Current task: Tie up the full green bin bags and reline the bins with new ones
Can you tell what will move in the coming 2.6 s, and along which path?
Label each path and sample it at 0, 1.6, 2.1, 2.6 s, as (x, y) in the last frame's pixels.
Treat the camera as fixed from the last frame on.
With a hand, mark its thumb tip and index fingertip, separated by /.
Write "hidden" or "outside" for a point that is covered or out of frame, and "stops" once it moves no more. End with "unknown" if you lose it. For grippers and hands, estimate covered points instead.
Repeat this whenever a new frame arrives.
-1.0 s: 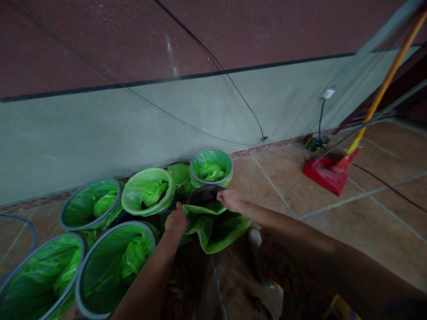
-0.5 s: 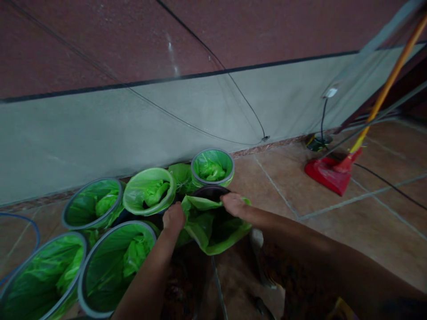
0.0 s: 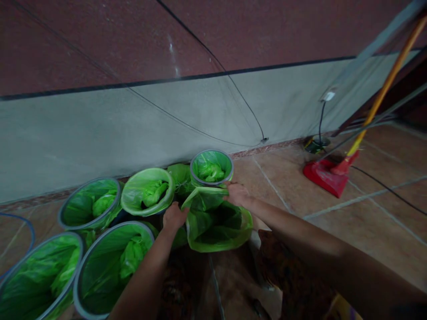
right hand: (223, 199)/(224, 188) (228, 192)/(228, 196) (241, 208)/(237, 213) (239, 214)/(237, 218)

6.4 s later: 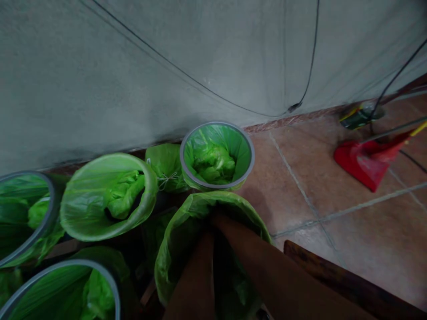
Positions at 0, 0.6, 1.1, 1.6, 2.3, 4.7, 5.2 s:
green bin liner: hidden hidden (219, 266) (216, 250) (217, 255) (223, 253) (228, 261)

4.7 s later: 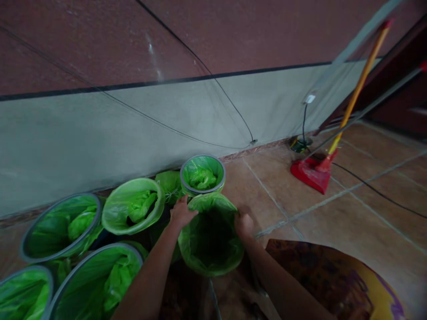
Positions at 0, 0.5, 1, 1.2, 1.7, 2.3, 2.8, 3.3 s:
left hand: (196, 211)/(187, 195) (200, 201)/(202, 199) (193, 212)/(192, 211) (192, 214)/(187, 203) (194, 205)/(195, 197) (192, 209)/(191, 208) (195, 206)/(190, 198) (197, 209)/(197, 209)
right hand: (237, 215)/(236, 213) (211, 195)/(208, 199) (212, 199)/(208, 199) (219, 200)/(216, 198) (230, 202)/(229, 196) (214, 198)/(214, 199) (238, 213)/(243, 206) (217, 200)/(215, 202)

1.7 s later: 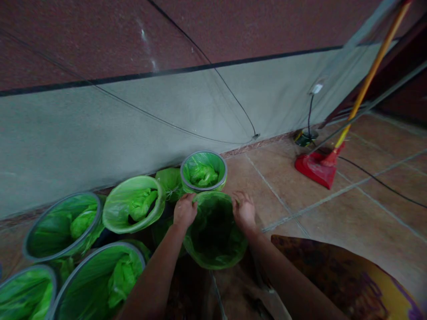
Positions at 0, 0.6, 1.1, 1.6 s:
left hand: (195, 203)/(195, 195) (193, 207)/(192, 207) (196, 204)/(191, 196) (198, 207)/(198, 207)
right hand: (232, 200)/(231, 194) (215, 196)/(215, 197) (240, 210)/(245, 203) (218, 197)/(217, 200)

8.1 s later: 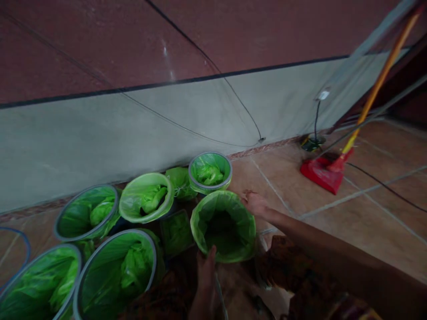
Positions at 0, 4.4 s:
green bin liner: (223, 226) (207, 169)
dark purple bin: (223, 233) (209, 187)
grey bin rim ring: (210, 171) (247, 210)
blue bin: (210, 180) (244, 218)
green bin liner with contents: (210, 174) (243, 212)
left hand: (214, 244)/(209, 243) (205, 219)/(205, 221)
right hand: (240, 201)/(241, 198) (241, 229)/(242, 231)

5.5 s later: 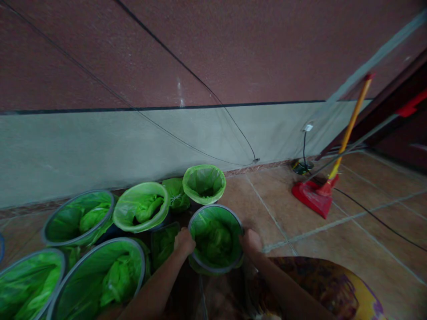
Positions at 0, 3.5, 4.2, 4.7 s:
grey bin rim ring: (216, 237) (206, 180) stops
green bin liner with contents: (216, 240) (214, 228) (212, 240) (207, 232)
left hand: (190, 241)/(187, 235) (189, 214)/(185, 208) (206, 237)/(205, 242) (173, 213)/(173, 209)
right hand: (241, 236)/(243, 236) (236, 212)/(234, 207) (220, 213)/(223, 208) (236, 205)/(232, 203)

